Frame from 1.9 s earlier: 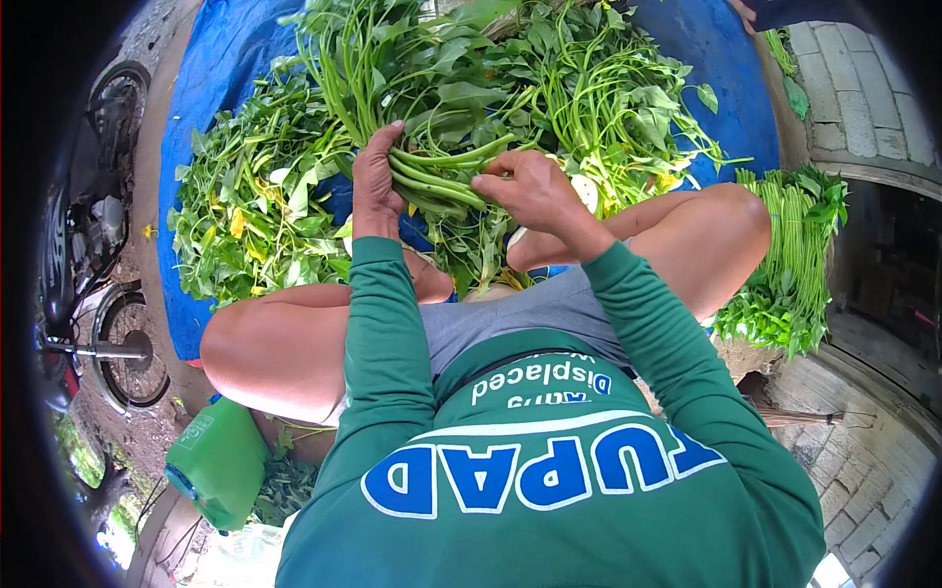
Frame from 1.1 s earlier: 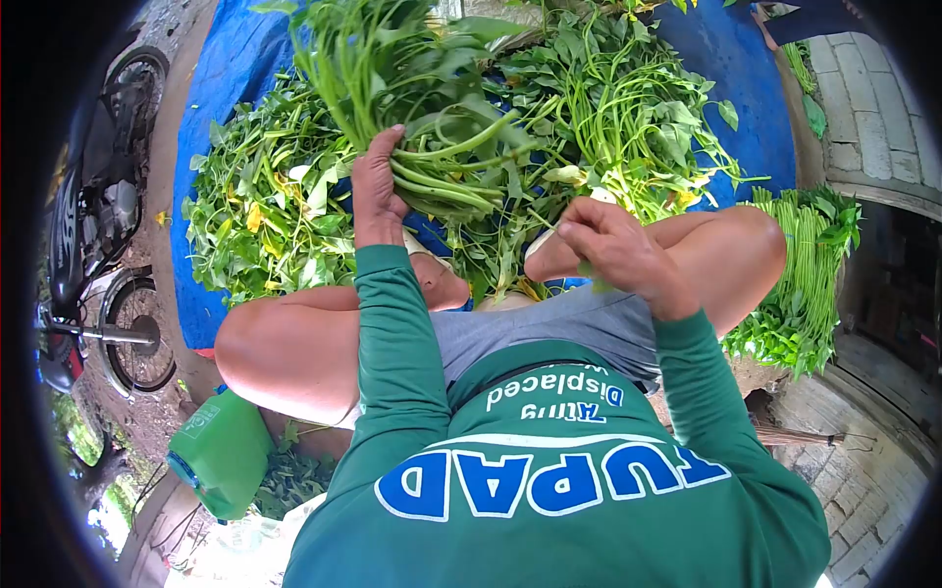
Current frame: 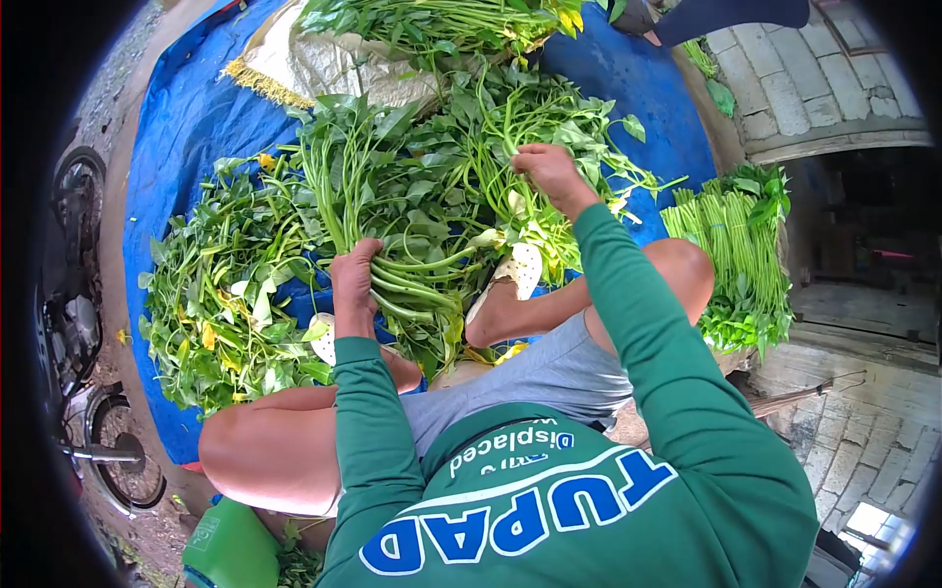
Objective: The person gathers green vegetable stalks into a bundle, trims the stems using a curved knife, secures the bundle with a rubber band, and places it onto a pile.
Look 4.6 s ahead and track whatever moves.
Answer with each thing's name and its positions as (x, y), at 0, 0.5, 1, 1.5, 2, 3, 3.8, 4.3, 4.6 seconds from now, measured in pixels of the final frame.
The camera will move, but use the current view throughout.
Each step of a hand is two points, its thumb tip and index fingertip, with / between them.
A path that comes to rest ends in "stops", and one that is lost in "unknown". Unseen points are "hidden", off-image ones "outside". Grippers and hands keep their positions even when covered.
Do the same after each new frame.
bundle of leafy green stalks: (358, 220) (360, 221) (377, 244) (375, 241) (360, 220) (369, 226) (331, 223) (301, 207) (299, 229)
leafy green stalk: (511, 121) (455, 117) hidden hidden hidden hidden hidden hidden hidden
left hand: (377, 241)/(380, 248) (382, 247)/(384, 251) (390, 259)/(402, 262) (398, 259)/(405, 261) (396, 255)/(395, 250) (406, 253)/(402, 245) (352, 245)/(372, 240) (332, 249)/(358, 237) (335, 250)/(360, 236)
right hand: (512, 158)/(510, 162) (509, 220)/(507, 197) (444, 302)/(437, 291) (429, 312)/(424, 300) (397, 146)/(392, 141) (379, 221)/(380, 215) (391, 346)/(409, 276) (401, 341)/(402, 284) (357, 200)/(353, 188)

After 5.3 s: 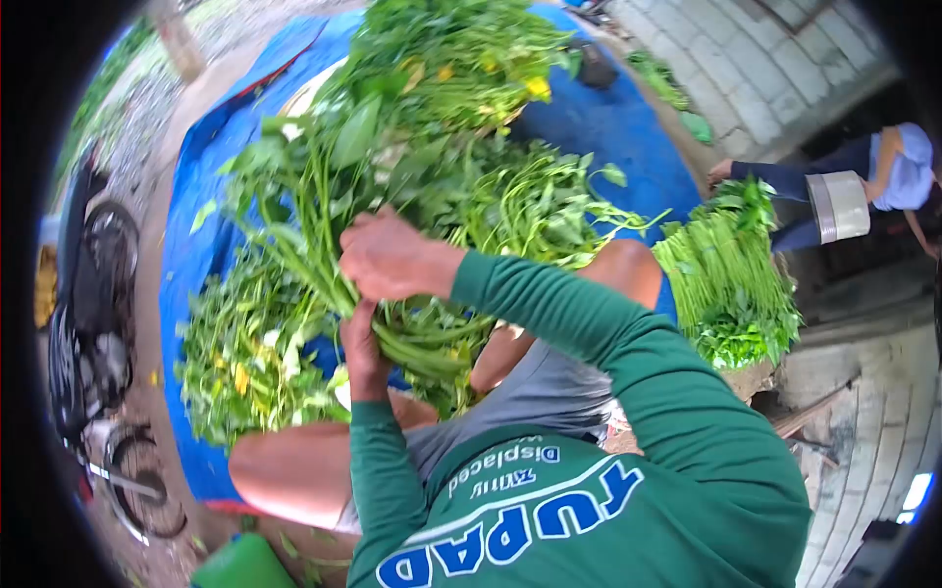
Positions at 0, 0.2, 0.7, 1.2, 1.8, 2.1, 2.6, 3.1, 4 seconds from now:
bundle of leafy green stalks: (341, 243) (347, 239) (353, 248) (353, 288) (379, 280) (369, 293) (375, 311) (381, 307) (335, 256)
leafy green stalk: hidden hidden hidden hidden (506, 157) (469, 142) hidden hidden hidden
left hand: (364, 295)/(377, 284) (373, 295)/(377, 284) (381, 298)/(383, 291) (368, 302)/(372, 307) (394, 293)/(403, 302) (383, 301)/(392, 307) (389, 318)/(407, 325) (399, 317)/(402, 324) (330, 286)/(342, 283)
right hand: (372, 288)/(367, 276) (375, 288)/(375, 279) (371, 243)/(373, 237) (487, 209)/(491, 214) (514, 172)/(513, 179) (495, 168)/(494, 163) (428, 340)/(434, 343) (412, 350)/(417, 357) (464, 423)/(461, 421)

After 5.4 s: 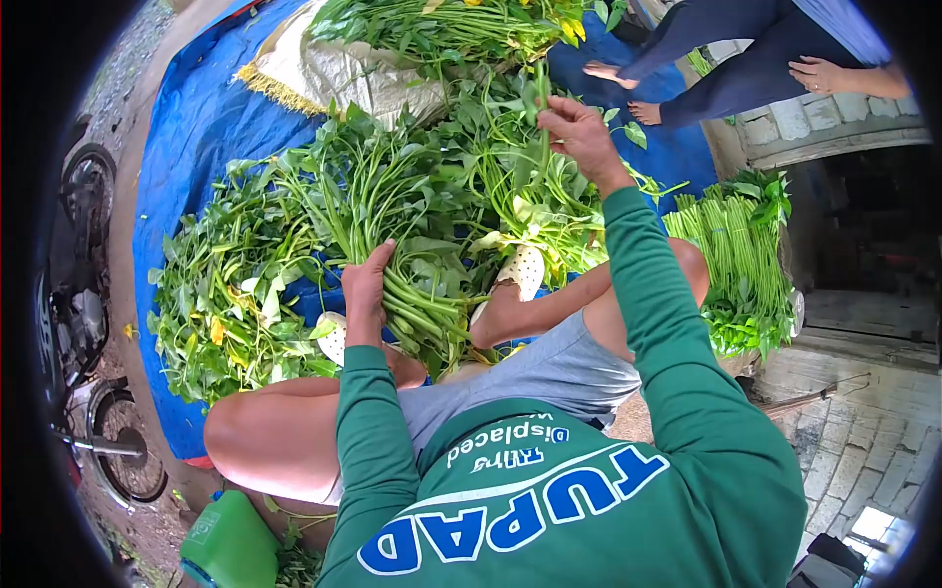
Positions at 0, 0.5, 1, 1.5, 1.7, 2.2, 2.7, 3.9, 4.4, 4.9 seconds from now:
bundle of leafy green stalks: (375, 228) (356, 237) (355, 231) (358, 232) (356, 240) (331, 248) (334, 234) (365, 227) (373, 230) (373, 252)
leafy green stalk: (539, 100) (365, 200) hidden hidden hidden hidden hidden hidden hidden hidden
leafy green stalk: hidden hidden hidden hidden hidden hidden hidden hidden (559, 145) (428, 138)
left hand: (391, 244)/(390, 247) (385, 247)/(383, 247) (373, 236)/(373, 232) (362, 244)/(365, 242) (347, 241)/(355, 239) (324, 240)/(328, 245) (332, 242)/(333, 247) (368, 232)/(368, 240) (384, 245)/(384, 253) (390, 260)/(392, 265)
right hand: (540, 115)/(535, 107) (427, 265)/(414, 252) (400, 277)/(390, 261) (454, 272)/(449, 265) (461, 298)/(450, 292) (432, 316)/(421, 294) (451, 296)/(449, 302) (553, 197)/(559, 195) (570, 143)/(569, 144) (484, 180)/(478, 170)

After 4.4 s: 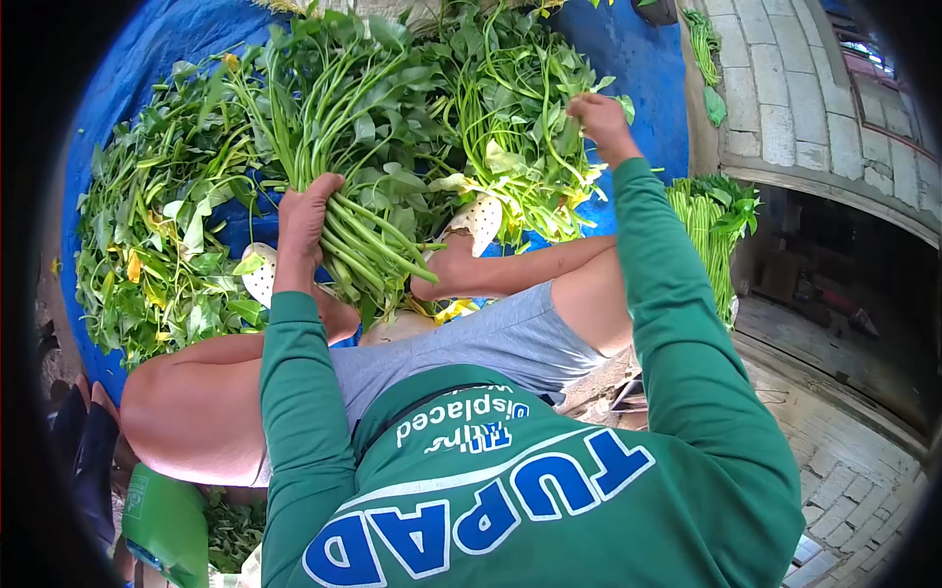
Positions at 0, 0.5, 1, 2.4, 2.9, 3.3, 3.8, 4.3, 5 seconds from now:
bundle of leafy green stalks: (327, 154) (320, 180) (327, 183) (517, 124) (404, 155) (387, 167) (326, 149) (269, 155) (327, 146)
leafy green stalk: (559, 100) (429, 56) hidden hidden hidden hidden hidden hidden hidden
left hand: (337, 175)/(335, 183) (339, 192)/(340, 198) (351, 186)/(328, 193) (344, 189)/(496, 34) (199, 181)/(237, 67) (332, 176)/(365, 82) (338, 175)/(328, 170) (279, 168)/(281, 174) (338, 172)/(339, 181)
right hand: (573, 102)/(570, 102) (484, 122)/(480, 109) (368, 252)/(366, 258) (582, 88)/(589, 49) (600, 30)/outside (398, 167)/(382, 81) (389, 63)/(386, 22) (349, 166)/(365, 197) (541, 114)/(541, 110)

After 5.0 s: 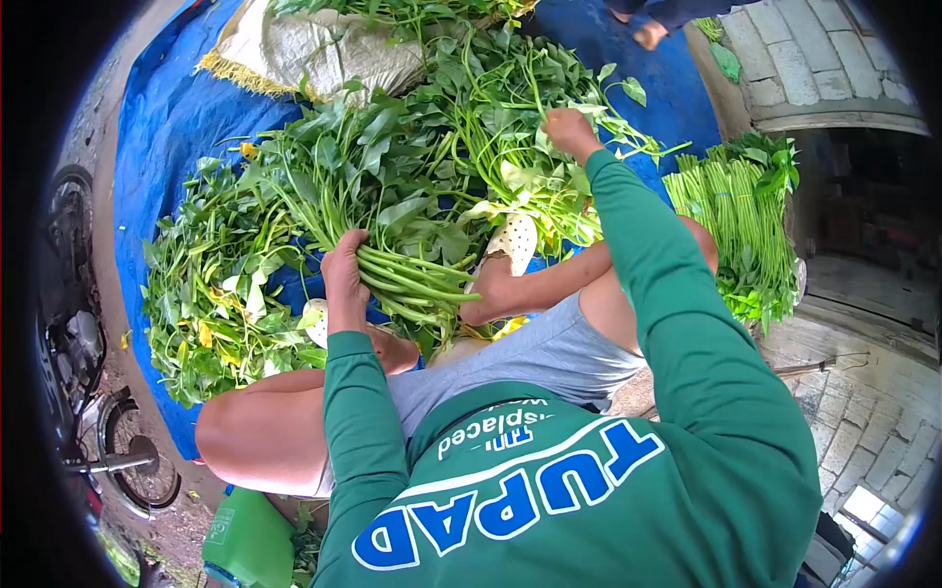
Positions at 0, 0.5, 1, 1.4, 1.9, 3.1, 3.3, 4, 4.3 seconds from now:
bundle of leafy green stalks: (346, 209) (341, 226) (334, 244) (343, 243) (340, 217) (355, 236) (354, 236) (355, 241) (330, 212)
leafy green stalk: (533, 91) (395, 96) hidden hidden hidden hidden hidden hidden hidden
leafy green stalk: hidden hidden hidden hidden hidden (471, 83) (352, 126) hidden hidden
left hand: (361, 229)/(365, 236) (362, 236)/(365, 238) (360, 242)/(365, 245) (359, 249)/(357, 244) (356, 239)/(358, 237) (376, 244)/(382, 245) (373, 243)/(384, 247) (371, 237)/(378, 241) (334, 230)/(340, 227)
right hand: (540, 124)/(541, 120) (444, 167)/(447, 142) (394, 268)/(388, 259) (382, 279)/(379, 273) (492, 127)/(491, 122) (462, 77)/(463, 64) (382, 152)/(375, 140) (378, 267)/(377, 258) (350, 265)/(346, 249)

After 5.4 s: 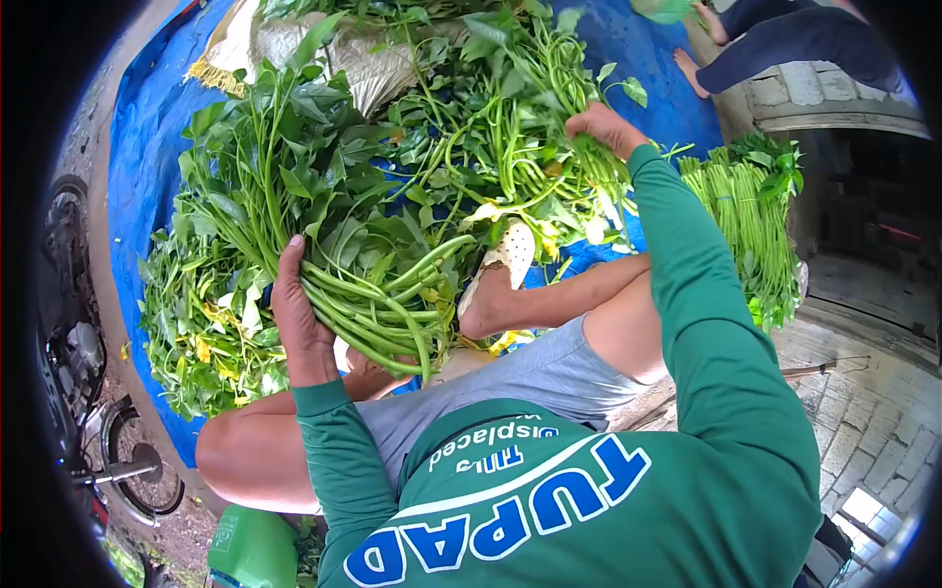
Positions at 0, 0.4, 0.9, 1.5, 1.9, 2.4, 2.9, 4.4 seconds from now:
bundle of leafy green stalks: (302, 228) (303, 235) (318, 235) (321, 250) (332, 258) (343, 263) (316, 250) (284, 249)
leafy green stalk: hidden hidden (567, 39) (556, 18) (353, 118) hidden hidden hidden
left hand: (299, 239)/(310, 233) (300, 247)/(312, 238) (322, 249)/(333, 246) (325, 256)/(338, 252) (340, 254)/(353, 253) (359, 265)/(363, 262) (335, 256)/(336, 248) (290, 263)/(275, 242)
right hand: (568, 134)/(561, 126) (568, 130)/(576, 134) (608, 64)/(605, 61) (625, 47)/(621, 39) (405, 171)/(398, 143) (377, 291)/(380, 281) (379, 299)/(378, 288) (440, 369)/(442, 361)

